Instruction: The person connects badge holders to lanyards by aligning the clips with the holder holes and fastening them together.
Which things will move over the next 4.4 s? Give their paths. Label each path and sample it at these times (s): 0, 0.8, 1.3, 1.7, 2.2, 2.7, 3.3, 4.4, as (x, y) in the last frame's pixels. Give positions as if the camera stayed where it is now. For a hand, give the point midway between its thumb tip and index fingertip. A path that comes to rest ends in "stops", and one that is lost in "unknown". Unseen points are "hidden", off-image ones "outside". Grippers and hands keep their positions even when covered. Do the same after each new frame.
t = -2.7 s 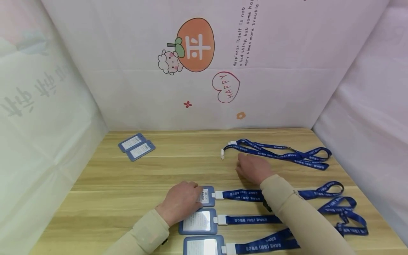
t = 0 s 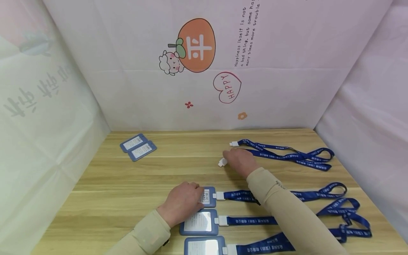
blue lanyard with white clip: (279, 157) (280, 158) (278, 159) (278, 161) (276, 165) stops
right hand: (234, 161) (232, 165) (234, 170) (231, 175) (225, 176) stops

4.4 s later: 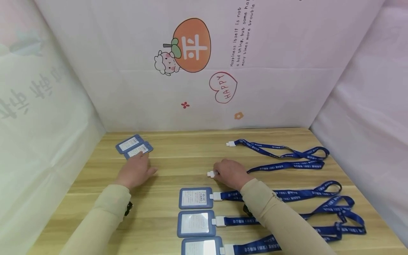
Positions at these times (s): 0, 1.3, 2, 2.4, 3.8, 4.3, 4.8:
blue badge holder with white card: (138, 151) (140, 151) (145, 153) (150, 156) (161, 160) (162, 160) (163, 164)
left hand: (156, 161) (149, 159) (153, 163) (158, 164) (167, 167) (168, 168) (170, 169)

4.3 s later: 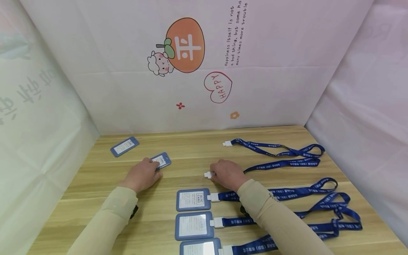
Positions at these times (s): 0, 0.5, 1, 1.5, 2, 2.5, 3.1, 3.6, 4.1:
blue badge holder with white card: (157, 162) (159, 166) (164, 169) (167, 170) (170, 171) (174, 173) (176, 174) (178, 175) (181, 176)
left hand: (164, 169) (166, 171) (170, 173) (172, 175) (175, 176) (179, 178) (181, 179) (184, 180) (186, 182)

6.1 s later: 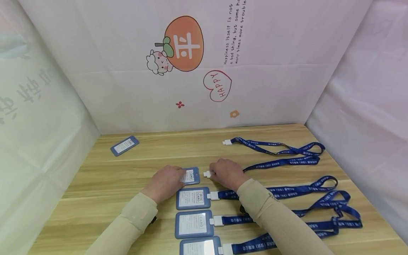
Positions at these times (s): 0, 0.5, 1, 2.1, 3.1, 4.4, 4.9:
blue badge holder with white card: (186, 176) (186, 176) (187, 177) (189, 177) (190, 177) (191, 178) (194, 177)

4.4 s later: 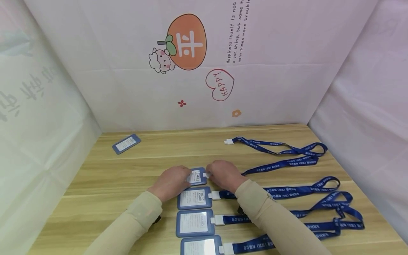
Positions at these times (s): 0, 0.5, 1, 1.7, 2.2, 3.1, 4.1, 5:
blue lanyard with white clip: (265, 168) (266, 168) (267, 168) (268, 169) (268, 169) (269, 171) (269, 174) (269, 179)
right hand: (212, 176) (216, 176) (216, 176) (226, 178) (234, 177) (249, 177) (253, 177) (262, 173)

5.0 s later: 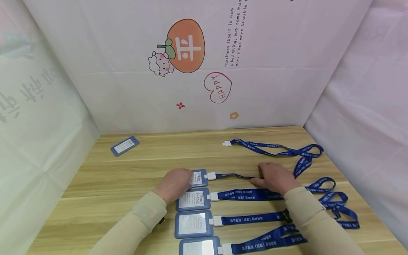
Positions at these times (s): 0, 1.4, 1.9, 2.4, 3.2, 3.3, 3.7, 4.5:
right hand: (260, 174) (265, 175) (257, 173) (249, 167) (240, 156) (239, 153) (238, 151) (233, 145)

